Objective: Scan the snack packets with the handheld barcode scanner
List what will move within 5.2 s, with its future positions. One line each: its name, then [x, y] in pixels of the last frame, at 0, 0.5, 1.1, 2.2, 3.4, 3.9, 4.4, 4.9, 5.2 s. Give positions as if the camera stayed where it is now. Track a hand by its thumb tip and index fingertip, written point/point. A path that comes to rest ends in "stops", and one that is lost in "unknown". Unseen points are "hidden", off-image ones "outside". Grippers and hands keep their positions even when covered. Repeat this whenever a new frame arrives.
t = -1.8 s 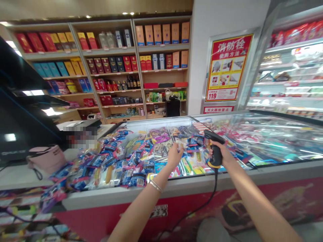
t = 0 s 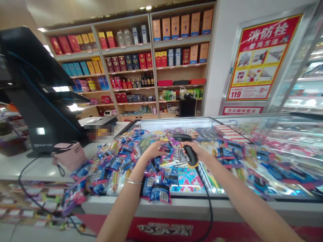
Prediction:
black and yellow barcode scanner: [188, 149] [185, 153] [186, 153] [201, 146] [278, 166] [231, 145] [183, 149] [178, 155] [178, 154]
blue and pink snack packet: [165, 148] [155, 135] [151, 139] hidden [223, 153] hidden hidden hidden hidden
blue and pink snack packet: hidden hidden hidden hidden hidden hidden [167, 145] [150, 139] [152, 140]
left hand: [167, 154]/[168, 144] [153, 134]/[158, 137] [160, 141]/[155, 136] unknown
right hand: [181, 143]/[182, 146] [179, 147]/[179, 149] [178, 148]/[179, 148] [195, 141]/[195, 142] [271, 158]/[272, 158] [225, 138]/[223, 139] [177, 144]/[177, 147] [174, 150]/[174, 154] [174, 150]/[172, 152]

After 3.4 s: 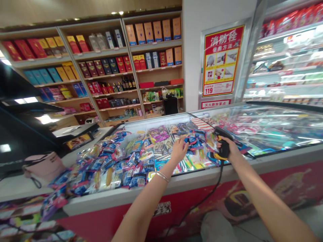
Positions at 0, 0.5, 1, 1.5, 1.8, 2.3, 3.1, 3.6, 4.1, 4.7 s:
black and yellow barcode scanner: [224, 142] [190, 131] [159, 142] [155, 148] [154, 147] [154, 146] [155, 146] [163, 139] [218, 142] [218, 138]
blue and pink snack packet: hidden hidden [148, 142] [132, 139] [134, 139] [133, 139] [131, 139] [130, 137] [174, 142] [192, 138]
left hand: [189, 144]/[188, 137] [149, 137]/[148, 130] [151, 146]/[149, 139] [135, 136]/[130, 136] [136, 136]/[131, 137] [136, 135]/[131, 137] [135, 134]/[130, 137] [134, 133]/[130, 134] [179, 144]/[173, 138] [197, 141]/[190, 133]
right hand: [220, 137]/[221, 137] [185, 127]/[185, 128] [153, 139]/[154, 141] [151, 144]/[152, 147] [150, 143]/[149, 146] [149, 144]/[150, 145] [151, 143]/[150, 144] [165, 136]/[160, 139] [215, 137]/[211, 140] [216, 130]/[215, 135]

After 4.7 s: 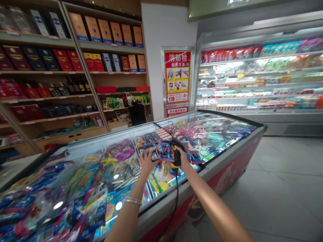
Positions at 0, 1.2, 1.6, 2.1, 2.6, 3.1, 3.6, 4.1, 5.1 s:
black and yellow barcode scanner: [177, 153] [137, 153] [115, 178] [114, 178] [114, 178] [114, 177] [114, 177] [136, 173] [182, 163]
blue and pink snack packet: hidden hidden [17, 200] [82, 173] [87, 174] [86, 174] [86, 173] [81, 161] [153, 159]
left hand: [160, 159]/[154, 150] [51, 175]/[48, 168] [34, 200]/[21, 199] [80, 177]/[77, 170] [84, 181]/[85, 169] [84, 179]/[84, 168] [84, 179]/[83, 168] [78, 165]/[73, 154] [157, 178]/[157, 167]
right hand: [176, 146]/[175, 150] [131, 153]/[133, 153] [104, 179]/[110, 177] [104, 178]/[110, 176] [103, 179]/[110, 176] [104, 179]/[111, 175] [104, 180]/[110, 176] [127, 169]/[131, 168] [177, 159]/[177, 158]

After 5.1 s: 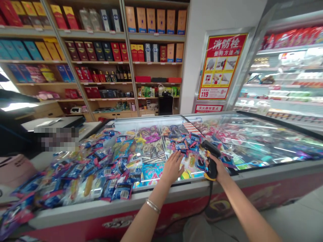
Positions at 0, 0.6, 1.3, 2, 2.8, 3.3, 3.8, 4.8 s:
black and yellow barcode scanner: [211, 159] [213, 159] [167, 149] [141, 152] [142, 150] [141, 150] [143, 149] [214, 155]
blue and pink snack packet: hidden hidden [92, 146] [121, 141] [125, 140] [124, 140] [123, 139] [180, 147]
left hand: [183, 165]/[184, 155] [182, 165]/[184, 156] [106, 150]/[102, 145] [124, 142]/[124, 141] [126, 143]/[125, 138] [126, 142]/[125, 137] [125, 141]/[123, 138] [184, 152]/[181, 143]
right hand: [208, 154]/[207, 154] [209, 154]/[208, 154] [164, 146]/[166, 147] [141, 148]/[139, 151] [139, 148]/[139, 149] [139, 149]/[137, 149] [141, 147]/[140, 148] [211, 150]/[211, 152]

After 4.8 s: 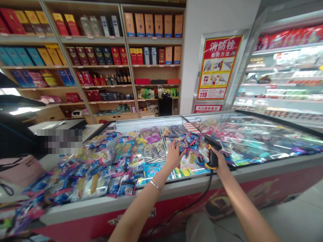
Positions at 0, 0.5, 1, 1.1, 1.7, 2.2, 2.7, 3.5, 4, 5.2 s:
black and yellow barcode scanner: [213, 151] [212, 153] [185, 141] [173, 140] [148, 151] [145, 152] [146, 152] [144, 153] [148, 147] [215, 150]
clear yellow snack packet: hidden hidden hidden hidden [105, 152] [112, 145] [113, 139] [117, 140] [118, 141] [180, 141]
left hand: [184, 150]/[181, 141] [184, 151]/[182, 144] [131, 136]/[132, 133] [121, 140]/[122, 137] [113, 157]/[106, 151] [115, 150]/[114, 144] [118, 139]/[116, 137] [121, 139]/[119, 135] [122, 139]/[120, 135] [181, 142]/[179, 138]
right hand: [210, 147]/[210, 149] [209, 150]/[208, 149] [182, 139]/[183, 139] [169, 137]/[170, 139] [144, 148]/[142, 150] [142, 148]/[142, 151] [142, 149]/[143, 152] [139, 152]/[141, 157] [145, 145]/[145, 147] [212, 146]/[212, 148]

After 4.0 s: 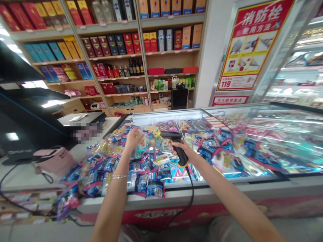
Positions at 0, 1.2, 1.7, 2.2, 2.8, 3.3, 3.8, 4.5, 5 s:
black and yellow barcode scanner: [177, 146] [262, 154] [251, 148] [177, 143] [171, 150] stops
clear yellow snack packet: [140, 136] [208, 139] hidden hidden hidden hidden hidden hidden hidden
blue and pink snack packet: hidden hidden hidden hidden [149, 149] [144, 136] [144, 136] [144, 136] [141, 135]
left hand: [144, 134]/[141, 130] [211, 141]/[207, 135] [189, 132]/[187, 128] [149, 144]/[149, 141] [149, 155]/[146, 148] [146, 140]/[146, 137] [144, 137]/[142, 139] [143, 137]/[142, 138] [140, 134]/[138, 137]
right hand: [173, 144]/[172, 145] [258, 149]/[255, 151] [247, 145]/[241, 143] [174, 140]/[173, 141] [168, 147]/[166, 150] [168, 148]/[166, 150] [166, 148]/[166, 149] stops

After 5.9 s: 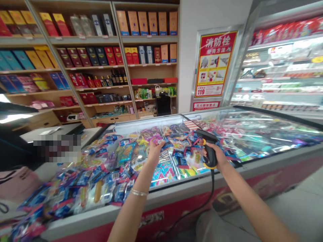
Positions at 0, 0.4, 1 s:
black and yellow barcode scanner: [208, 147] [222, 154] [221, 154]
blue and pink snack packet: [165, 145] [180, 143] [186, 143]
left hand: [164, 140]/[156, 137] [183, 146]/[182, 141] [187, 145]/[186, 140]
right hand: [206, 143]/[202, 145] [219, 150]/[216, 151] [217, 151]/[216, 150]

